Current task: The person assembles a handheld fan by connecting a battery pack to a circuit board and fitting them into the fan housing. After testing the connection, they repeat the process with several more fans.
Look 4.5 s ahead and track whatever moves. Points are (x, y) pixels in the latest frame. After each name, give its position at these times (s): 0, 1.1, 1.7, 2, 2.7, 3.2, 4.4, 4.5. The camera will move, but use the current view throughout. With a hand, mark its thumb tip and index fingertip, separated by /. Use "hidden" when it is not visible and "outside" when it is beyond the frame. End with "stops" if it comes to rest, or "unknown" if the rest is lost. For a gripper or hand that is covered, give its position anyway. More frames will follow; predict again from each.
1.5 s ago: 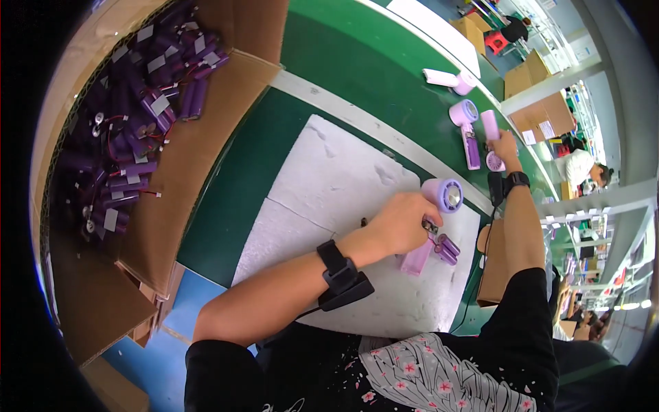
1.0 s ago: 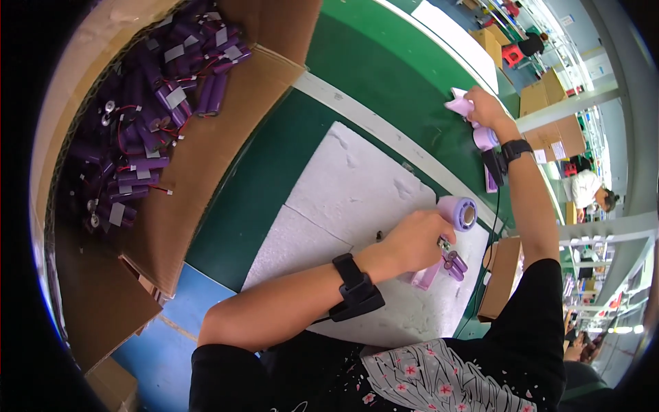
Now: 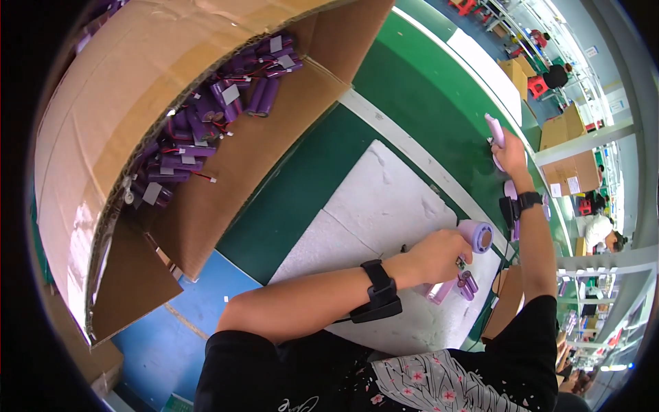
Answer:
lilac handheld fan with open handle: (461, 257) (444, 241) (444, 232) (444, 233) (446, 234) (443, 232) (447, 238) (447, 238)
purple battery pack: (467, 285) (462, 271) (454, 265) (454, 264) (454, 265) (454, 264) (470, 278) (472, 279)
small green circuit board: (460, 264) (442, 244) (442, 240) (442, 240) (443, 240) (441, 237) (446, 243) (446, 243)
lilac handheld fan: (498, 140) (338, 146) stops
left hand: (449, 264)/(463, 260) (432, 246)/(450, 241) (430, 241)/(450, 233) (430, 241)/(450, 233) (433, 241)/(452, 234) (432, 239)/(451, 232) (436, 246)/(454, 237) (436, 247)/(454, 238)
right hand: (496, 149)/(497, 129) (448, 276)/(456, 258) (462, 270)/(466, 264) (456, 276)/(461, 271) (459, 280)/(463, 273) (464, 277)/(471, 271) (456, 300)/(459, 253) (461, 304)/(460, 253)

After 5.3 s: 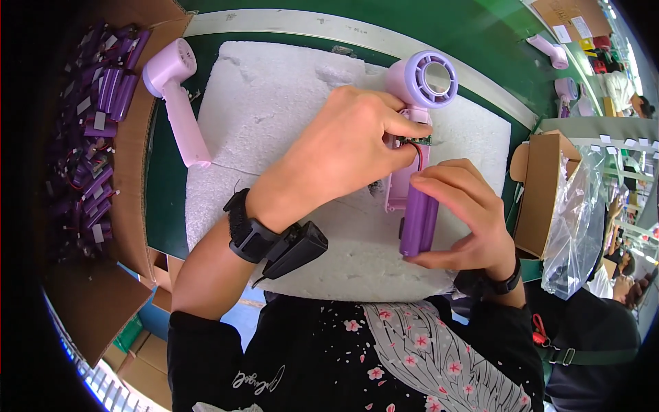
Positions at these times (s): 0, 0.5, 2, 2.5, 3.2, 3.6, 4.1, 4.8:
lilac handheld fan with open handle: (415, 126) (417, 125) (417, 124) (417, 125) (424, 147) (432, 133) (500, 7) (500, 7)
purple battery pack: (419, 214) (410, 193) (408, 175) (409, 174) (412, 203) (419, 185) (508, 27) (508, 27)
small green circuit board: (414, 139) (422, 142) (422, 135) (411, 135) (411, 160) (427, 140) hidden hidden
lilac handheld fan: (176, 98) (176, 98) (176, 98) (176, 98) (176, 98) (176, 98) (181, 106) (174, 61)
left hand: (405, 145)/(422, 127) (402, 141)/(428, 126) (407, 137)/(428, 122) (399, 166)/(420, 129) (406, 187)/(429, 151) (418, 165)/(437, 127) (213, 100)/(187, 59) (188, 97)/(184, 55)
right hand: (414, 252)/(416, 181) (415, 223)/(414, 171) (410, 208)/(431, 189) (400, 201)/(424, 176) (414, 195)/(419, 172) (422, 193)/(431, 149) (429, 142)/(433, 133) (427, 144)/(429, 137)

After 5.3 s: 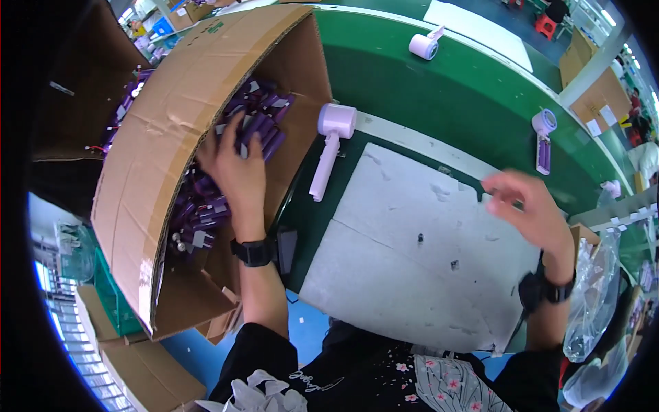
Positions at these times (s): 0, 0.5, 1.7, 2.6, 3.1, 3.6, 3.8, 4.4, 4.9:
lilac handheld fan with open handle: (427, 42) (437, 51) (486, 255) (523, 224) (528, 218) (526, 213) (525, 213) (521, 215) (516, 217)
purple battery pack: hidden hidden (446, 289) (497, 252) (501, 258) (499, 270) (499, 271) (495, 271) (495, 283)
small green circuit board: hidden hidden (470, 257) (464, 240) (471, 231) (476, 248) (477, 249) (481, 247) (481, 255)
left hand: (248, 137)/(229, 114) (246, 159)/(236, 152) (424, 256)/(446, 240) (454, 240)/(483, 240) (461, 242)/(479, 228) (465, 256)/(483, 242) (466, 258)/(485, 244) (467, 259)/(488, 251) (471, 266)/(488, 253)
right hand: (486, 207)/(484, 184) (453, 75)/(435, 43) (487, 229)/(501, 201) (480, 252)/(493, 241) (488, 256)/(499, 247) (485, 258)/(497, 253) (486, 259)/(497, 254) (486, 264)/(495, 256) (483, 270)/(493, 266)

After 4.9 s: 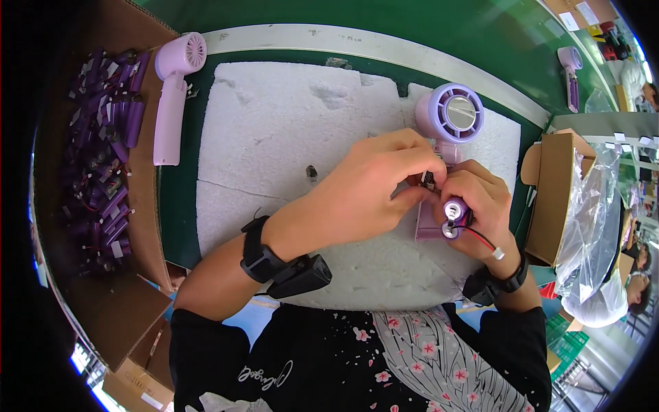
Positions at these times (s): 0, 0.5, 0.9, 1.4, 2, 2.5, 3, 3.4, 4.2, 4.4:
purple battery pack: (454, 217) (495, 187) (489, 188) (473, 205) (473, 200) (470, 191) (469, 200) (465, 202) (469, 190) (469, 189)
small green circuit board: (428, 180) (409, 170) (406, 168) (407, 169) (417, 171) (413, 169) (416, 171) (426, 169) (442, 170) (442, 170)
left hand: (417, 196)/(436, 179) (403, 187)/(423, 174) (404, 189)/(421, 175) (423, 187)/(419, 180) (425, 185)/(424, 179) (407, 196)/(426, 166) (409, 198)/(423, 172) (412, 187)/(440, 159) (409, 180)/(433, 159) (409, 178)/(432, 161)
right hand: (437, 197)/(448, 195) (475, 186)/(484, 168) (467, 175)/(473, 165) (442, 203)/(453, 195) (435, 186)/(437, 171) (429, 201)/(428, 185) (430, 200)/(432, 188) (435, 199)/(439, 181) (436, 184)/(447, 153) (435, 184)/(447, 154)

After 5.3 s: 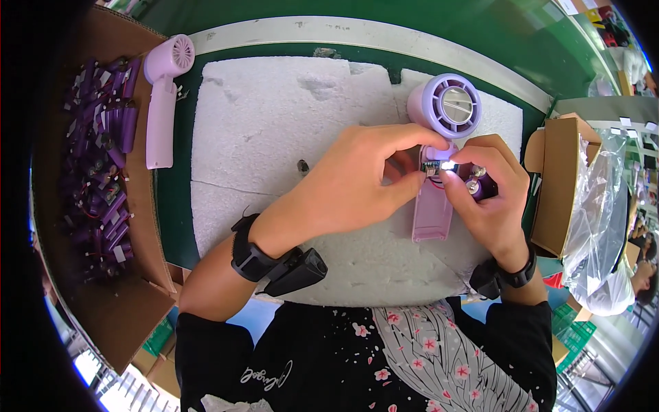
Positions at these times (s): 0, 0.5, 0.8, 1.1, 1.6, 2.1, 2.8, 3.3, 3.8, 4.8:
lilac handheld fan with open handle: (439, 156) (440, 155) (439, 155) (439, 154) (436, 155) (416, 129) (410, 122) stops
purple battery pack: (480, 182) (480, 184) (481, 185) (481, 186) (481, 178) (468, 178) (446, 162) (450, 159) (451, 160) (448, 205)
small green circuit board: (440, 166) (441, 168) (440, 168) (440, 167) (438, 169) (416, 138) (409, 129) (413, 127) (414, 128) (413, 135)
left hand: (417, 180)/(442, 148) (414, 175)/(439, 148) (413, 173)/(438, 148) (415, 173)/(438, 149) (409, 168)/(440, 158) (390, 145)/(429, 132) (390, 143)/(420, 123) (396, 138)/(422, 120) (400, 141)/(427, 122) (395, 147)/(423, 124)
right hand: (448, 176)/(457, 158) (448, 179)/(459, 164) (450, 177)/(458, 164) (447, 177)/(457, 162) (447, 172)/(461, 161) (457, 194)/(453, 146) (464, 178)/(468, 170) (470, 173)/(470, 163) (470, 174)/(473, 168) (450, 216)/(438, 144)

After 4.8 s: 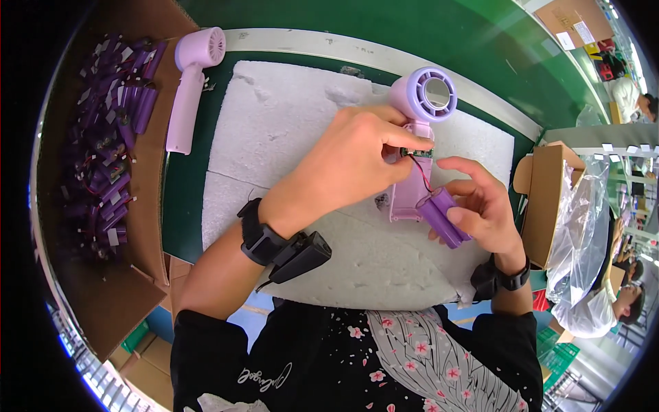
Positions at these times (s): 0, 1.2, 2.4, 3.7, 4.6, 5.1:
lilac handheld fan with open handle: (416, 142) (418, 144) (425, 142) (520, 35) stops
purple battery pack: (444, 217) (422, 207) (416, 190) hidden (523, 52) (523, 52)
lilac handheld fan with open handle: hidden hidden hidden outside (475, 111) (439, 144)
left hand: (400, 161)/(427, 142) (408, 163)/(428, 146) (415, 179)/(431, 148) (432, 117)/(425, 109) (195, 63)/(188, 34) (151, 115)/(142, 88)
right hand: (445, 227)/(437, 162) (423, 236)/(425, 178) (415, 223)/(431, 181) (417, 9)/outside (479, 109)/(474, 112) (471, 149)/(465, 154)

